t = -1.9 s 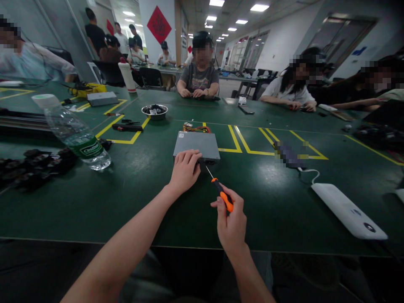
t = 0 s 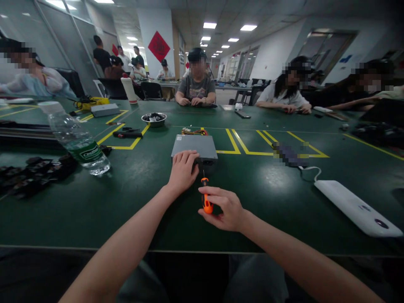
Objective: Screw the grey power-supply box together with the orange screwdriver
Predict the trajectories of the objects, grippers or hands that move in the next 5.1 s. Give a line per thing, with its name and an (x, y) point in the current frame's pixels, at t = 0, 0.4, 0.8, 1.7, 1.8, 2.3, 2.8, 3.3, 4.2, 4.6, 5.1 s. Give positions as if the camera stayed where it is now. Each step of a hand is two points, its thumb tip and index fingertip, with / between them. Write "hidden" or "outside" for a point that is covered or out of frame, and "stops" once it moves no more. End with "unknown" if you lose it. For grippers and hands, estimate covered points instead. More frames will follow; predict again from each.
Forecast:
orange and black screwdriver: (206, 194) (200, 198) (203, 197) (205, 196) (205, 195) (209, 192) (206, 195) (207, 196) (209, 195) (211, 196) (225, 191)
right hand: (202, 216)/(205, 202) (196, 220)/(196, 206) (202, 218)/(195, 205) (202, 220)/(202, 207) (205, 217)/(199, 203) (211, 215)/(206, 197) (206, 218)/(202, 201) (209, 216)/(203, 198) (208, 217)/(207, 199) (211, 217)/(209, 201) (225, 205)/(222, 194)

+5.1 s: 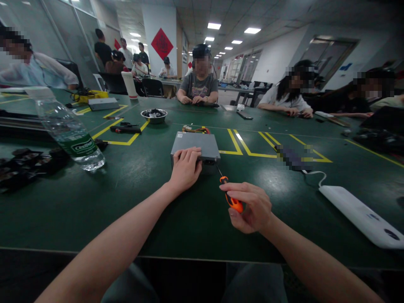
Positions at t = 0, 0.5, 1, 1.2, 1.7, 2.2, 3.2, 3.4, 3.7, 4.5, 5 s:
orange and black screwdriver: (230, 193) (228, 192) (224, 195) (223, 190) (226, 192) (228, 194) (219, 199) (226, 199) (219, 205) (218, 251) (213, 259)
left hand: (199, 162)/(202, 156) (200, 162)/(203, 157) (200, 162)/(203, 156) (200, 162)/(203, 156) (200, 163)/(202, 156) (197, 163)/(201, 156) (197, 164)/(202, 156) (197, 164)/(202, 156) (195, 166)/(201, 157) (191, 188)/(192, 179) (187, 189)/(189, 182)
right hand: (228, 209)/(226, 196) (227, 210)/(224, 194) (213, 219)/(222, 201) (222, 212)/(224, 191) (221, 203)/(222, 198) (227, 202)/(223, 189) (214, 207)/(217, 193) (222, 206)/(224, 192) (210, 209)/(219, 199) (216, 226)/(209, 234) (212, 231)/(208, 241)

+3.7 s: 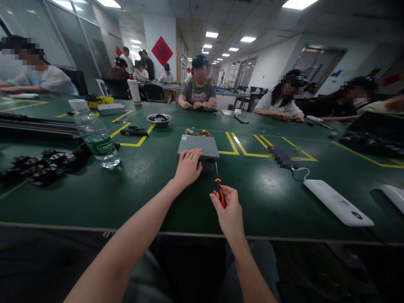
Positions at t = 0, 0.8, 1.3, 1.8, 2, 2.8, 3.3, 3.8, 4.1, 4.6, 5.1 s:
orange and black screwdriver: (220, 192) (220, 223) (216, 229) (214, 227) (215, 228) (218, 227) (205, 226) stops
left hand: (199, 163)/(204, 155) (198, 179)/(199, 172) (195, 179)/(196, 174) (193, 180)/(193, 173) (193, 180)/(192, 170) stops
right hand: (213, 194)/(220, 188) (218, 206)/(213, 211) (215, 209)/(212, 215) (215, 211)/(209, 212) (215, 210)/(211, 213) (216, 211)/(212, 214) (203, 208)/(198, 212) stops

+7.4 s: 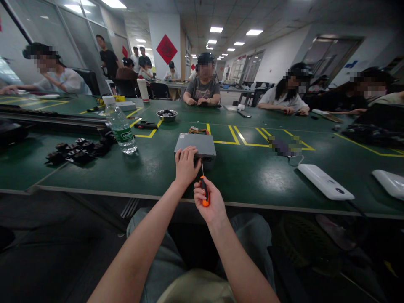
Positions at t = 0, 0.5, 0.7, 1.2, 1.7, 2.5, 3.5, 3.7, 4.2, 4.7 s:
orange and black screwdriver: (205, 190) (204, 190) (205, 189) (214, 191) stops
right hand: (204, 179)/(202, 180) (204, 179)/(202, 180) (205, 178)/(202, 179) (214, 180)/(211, 182) (216, 179)/(214, 182) (216, 181)/(211, 178) (215, 182)/(212, 180) stops

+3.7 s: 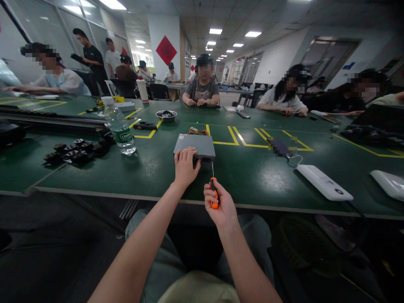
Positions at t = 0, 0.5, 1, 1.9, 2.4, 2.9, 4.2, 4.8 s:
orange and black screwdriver: (214, 192) (213, 192) (214, 191) (213, 192) (208, 194) (204, 192) (204, 182) (204, 182)
right hand: (214, 182)/(213, 182) (214, 181)/(213, 183) (214, 182)/(213, 182) (214, 182)/(212, 182) (209, 183)/(205, 182) (205, 181)/(201, 181) (200, 172)/(203, 173) (202, 172)/(202, 172)

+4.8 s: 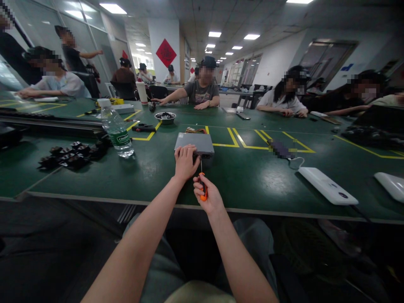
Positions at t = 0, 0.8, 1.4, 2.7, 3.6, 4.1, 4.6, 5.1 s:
orange and black screwdriver: (203, 186) (202, 186) (203, 186) (203, 185) (204, 186) (208, 187) (217, 186) (217, 186)
right hand: (201, 176)/(201, 176) (203, 176)/(197, 173) (204, 174)/(197, 174) (203, 175)/(199, 175) (203, 175)/(202, 176) (208, 177)/(203, 176) (215, 176)/(212, 176) (215, 175)/(215, 177)

